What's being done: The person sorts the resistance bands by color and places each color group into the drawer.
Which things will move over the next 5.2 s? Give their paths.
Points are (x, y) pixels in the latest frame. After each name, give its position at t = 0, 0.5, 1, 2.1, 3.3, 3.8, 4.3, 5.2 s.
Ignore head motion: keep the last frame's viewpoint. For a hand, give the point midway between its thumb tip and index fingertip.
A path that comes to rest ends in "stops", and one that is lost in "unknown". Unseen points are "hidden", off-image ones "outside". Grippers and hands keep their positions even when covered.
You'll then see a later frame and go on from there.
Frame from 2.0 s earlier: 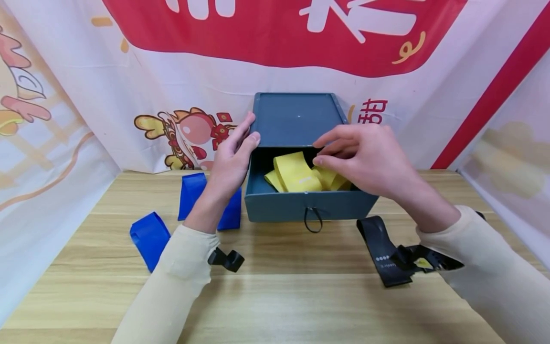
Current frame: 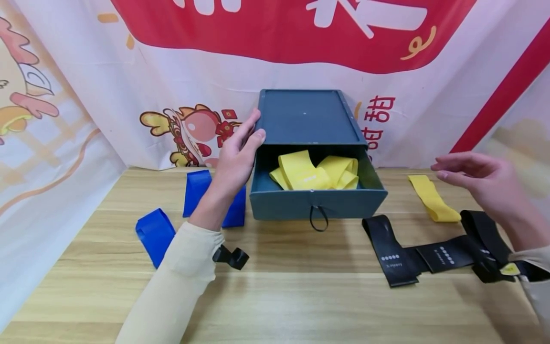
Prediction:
yellow resistance band: (434, 199) (434, 199) (431, 199) (427, 194) (418, 183) (418, 179) (420, 166) (407, 130)
right hand: (430, 166) (436, 193) (434, 211) (434, 200) (428, 159) (427, 148) (427, 131) (412, 85)

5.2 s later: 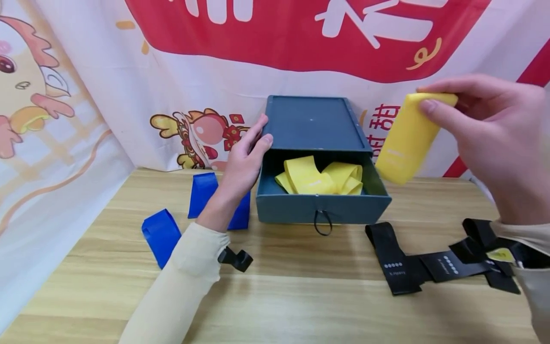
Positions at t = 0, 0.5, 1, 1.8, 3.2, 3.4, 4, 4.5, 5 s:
yellow resistance band: (411, 138) (382, 131) (336, 131) (312, 171) (319, 179) stops
right hand: (417, 93) (380, 79) (334, 78) (304, 150) (315, 157) (320, 153) (338, 186) (325, 213) (311, 219)

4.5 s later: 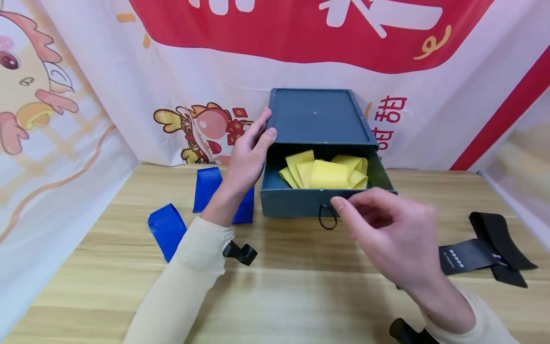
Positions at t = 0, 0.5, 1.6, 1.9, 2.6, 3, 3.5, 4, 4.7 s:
dark teal drawer with loop pull: (327, 190) (326, 189) (324, 181) (324, 178) (320, 168) (319, 161) stops
right hand: (331, 208) (317, 213) (317, 204) (316, 200) (315, 178) (314, 167) (313, 165) (319, 179) (305, 197)

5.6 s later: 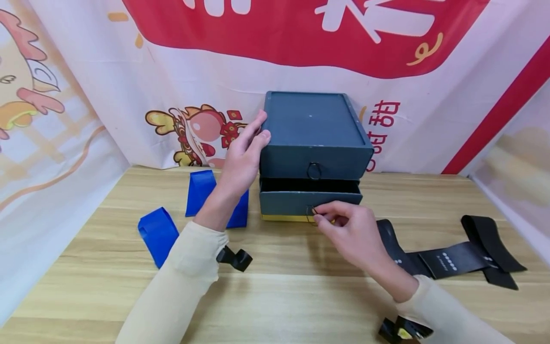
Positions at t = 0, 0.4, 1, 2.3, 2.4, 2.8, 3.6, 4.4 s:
dark teal drawer with loop pull: (310, 198) (312, 206) (313, 213) stops
black resistance band: (394, 247) (394, 247) (394, 247) (394, 247) (394, 247) (394, 247) (394, 247) (391, 262)
right hand: (308, 215) (309, 229) (312, 242) (350, 237) (358, 233) (383, 205) (372, 213) (371, 222)

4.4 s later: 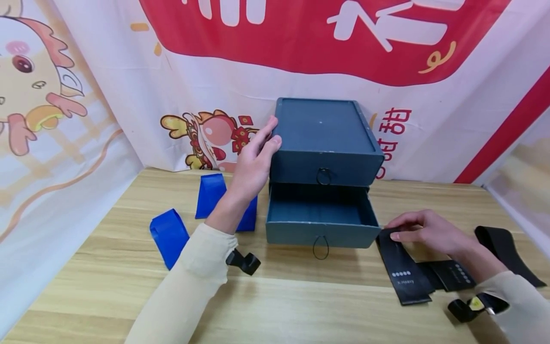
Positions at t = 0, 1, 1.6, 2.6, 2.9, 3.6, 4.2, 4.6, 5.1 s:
black resistance band: (400, 267) (395, 225) (395, 195) (368, 170) (352, 185) (349, 204) (344, 208) stops
right hand: (380, 229) (396, 197) (403, 164) (376, 135) (360, 154) (356, 192) (346, 198) (345, 201) (348, 196)

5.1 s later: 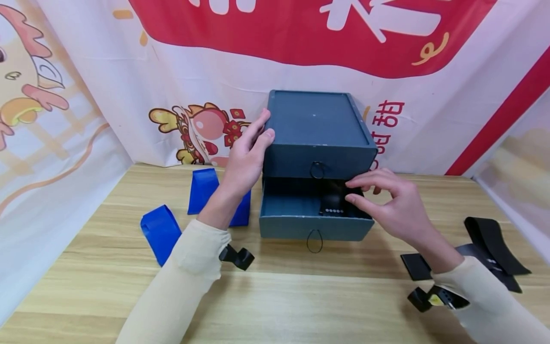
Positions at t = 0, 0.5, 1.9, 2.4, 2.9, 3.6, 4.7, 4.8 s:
black resistance band: (418, 266) (418, 266) (418, 266) (418, 266) (429, 265) (444, 264) (437, 222) (435, 217)
right hand: (342, 191) (364, 188) (462, 224) (474, 241) unknown

